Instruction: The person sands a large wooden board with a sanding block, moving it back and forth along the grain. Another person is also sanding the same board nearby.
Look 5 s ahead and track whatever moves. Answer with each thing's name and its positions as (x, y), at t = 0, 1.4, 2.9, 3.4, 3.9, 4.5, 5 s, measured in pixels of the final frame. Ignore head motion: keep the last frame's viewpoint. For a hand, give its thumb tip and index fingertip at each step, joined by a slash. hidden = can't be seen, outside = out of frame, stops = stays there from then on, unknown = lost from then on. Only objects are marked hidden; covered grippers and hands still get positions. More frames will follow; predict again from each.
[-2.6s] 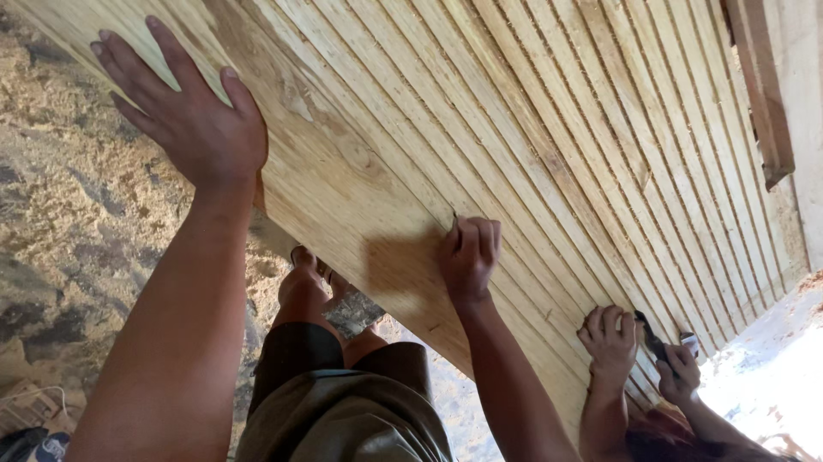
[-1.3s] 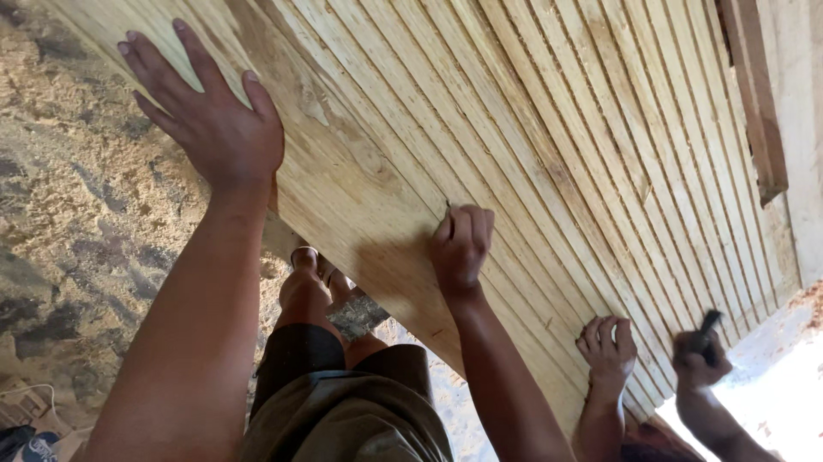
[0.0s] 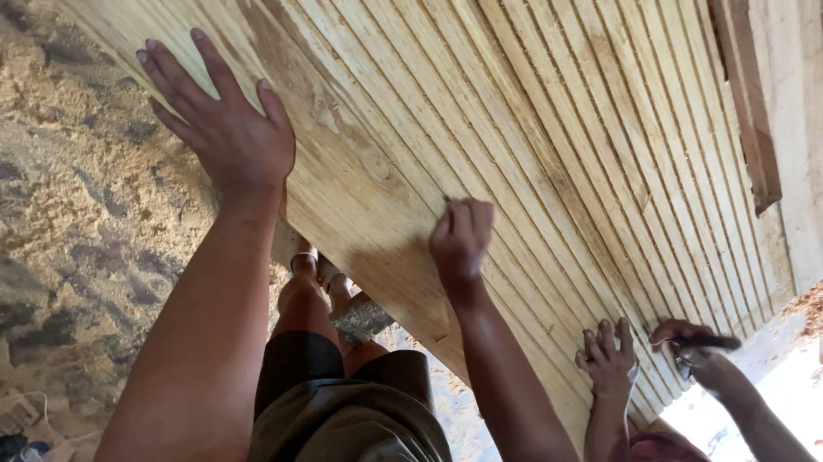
narrow folded strip of dark sandpaper: (449, 203) (414, 163) (352, 82) (360, 86) (380, 101) (514, 257) (488, 214)
left hand: (256, 98)/(190, 44) (263, 87)/(189, 36) (257, 81)/(184, 28) (263, 79)/(187, 27) (264, 84)/(199, 39) (272, 100)/(214, 50) (318, 99)/(254, 50)
right hand: (452, 203)/(447, 203) (415, 161)/(409, 161) (354, 91)/(346, 77) (367, 115)/(355, 97) (381, 109)/(379, 102) (513, 252)/(512, 252) (486, 217)/(487, 215)

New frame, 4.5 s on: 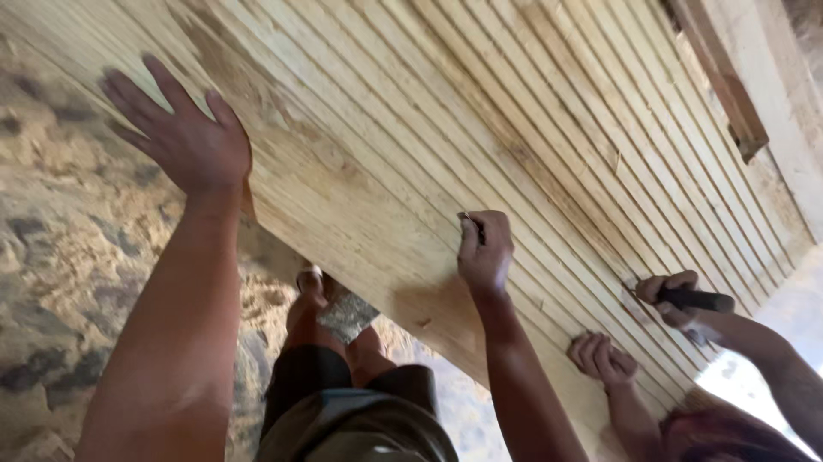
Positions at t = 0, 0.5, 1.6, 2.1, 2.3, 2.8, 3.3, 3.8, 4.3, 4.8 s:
narrow folded strip of dark sandpaper: (468, 221) (438, 184) (446, 192) (465, 208) (459, 203) (439, 185) (440, 186) (418, 166) (415, 161) (424, 176)
left hand: (207, 100)/(142, 60) (247, 91)/(177, 53) (248, 89)/(177, 56) (248, 97)/(182, 50) (245, 101)/(180, 51) (246, 102)/(179, 53) (249, 91)/(179, 53) (246, 88)/(177, 52) stops
right hand: (467, 217)/(465, 216) (437, 187)/(436, 184) (452, 196)/(452, 195) (467, 206)/(467, 206) (459, 202)/(460, 204) (446, 192)/(446, 191) (442, 188)/(443, 191) (421, 169)/(419, 169) (416, 161)/(415, 162) (425, 174)/(423, 173)

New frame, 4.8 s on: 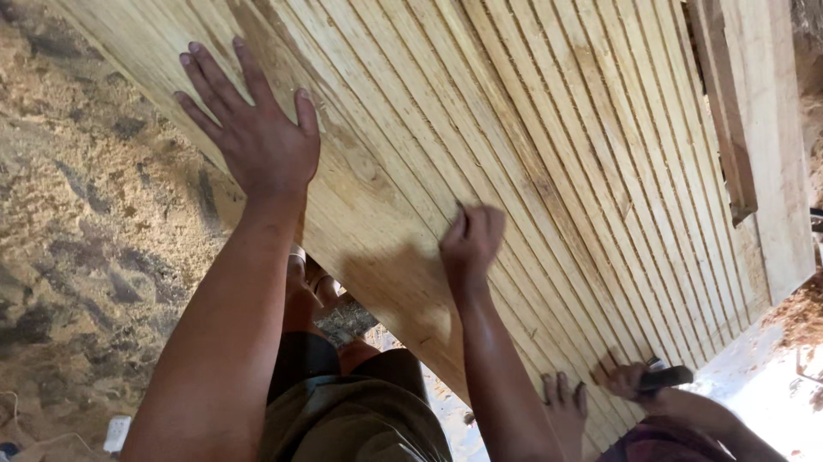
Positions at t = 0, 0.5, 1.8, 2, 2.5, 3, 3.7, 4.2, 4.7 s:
narrow folded strip of dark sandpaper: (462, 209) (464, 211) (457, 204) (442, 177) (448, 185) (477, 234) (448, 192) (445, 184) (436, 168)
right hand: (462, 207)/(462, 207) (463, 207)/(462, 210) (459, 201)/(457, 204) (445, 182)/(446, 182) (449, 186)/(449, 187) (478, 240)/(479, 236) (449, 199)/(444, 189) (445, 184)/(447, 181) (436, 168)/(436, 167)

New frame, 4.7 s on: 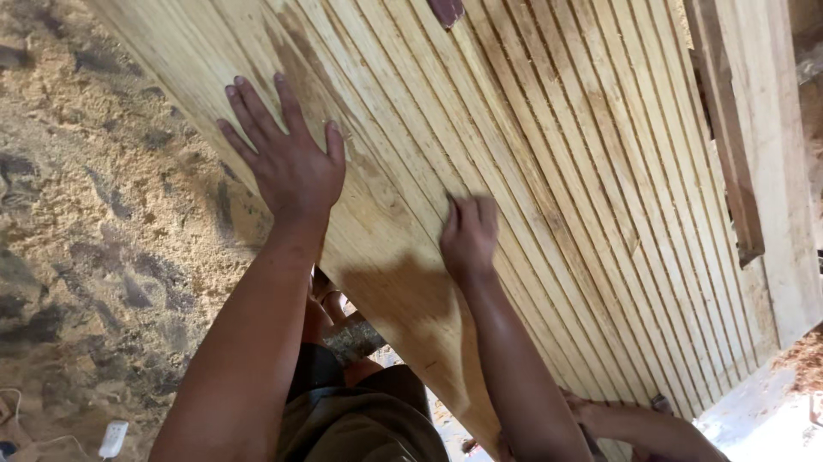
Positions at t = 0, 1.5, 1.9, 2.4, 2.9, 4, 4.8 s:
narrow folded strip of dark sandpaper: (453, 201) (429, 164) (441, 191) (441, 180) (463, 219) (444, 190) (444, 187)
right hand: (452, 201)/(453, 201) (432, 172)/(431, 170) (446, 194)/(445, 192) (444, 188)/(445, 188) (458, 208)/(460, 213) (442, 188)/(444, 194) (445, 188)/(447, 192)

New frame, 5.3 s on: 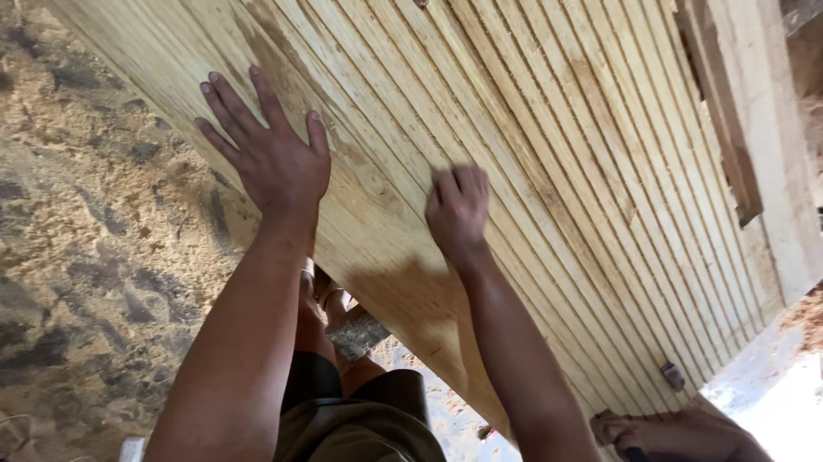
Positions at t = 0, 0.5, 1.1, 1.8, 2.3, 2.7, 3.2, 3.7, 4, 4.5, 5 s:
narrow folded strip of dark sandpaper: (436, 177) (439, 176) (447, 182) (482, 228) (465, 210) (467, 215) (396, 145) (391, 135) (345, 57) (330, 38) (320, 30)
right hand: (437, 179)/(438, 181) (440, 183)/(440, 183) (444, 186)/(446, 189) (475, 224)/(477, 226) (462, 209)/(463, 213) (464, 210)/(466, 216) (400, 145)/(400, 139) (402, 140)/(400, 138) (357, 75)/(358, 73) (346, 56)/(344, 52) (337, 52)/(339, 46)

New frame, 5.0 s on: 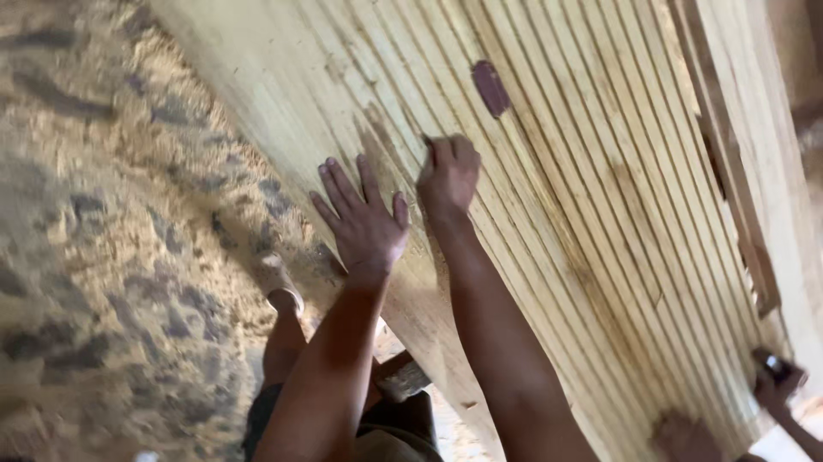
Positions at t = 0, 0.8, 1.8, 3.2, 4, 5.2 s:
narrow folded strip of dark sandpaper: (430, 144) (425, 155) (456, 165) (432, 165) (473, 241) (418, 90)
left hand: (400, 190)/(356, 154) (385, 192)/(338, 155) (450, 168)/(465, 152) (436, 173)/(432, 171) (454, 227)/(464, 234) (416, 96)/(410, 82)
right hand: (431, 151)/(434, 147) (484, 256)/(522, 256) (498, 255)/(539, 254) (497, 270)/(521, 289) (495, 281)/(513, 300) (496, 279)/(522, 301)

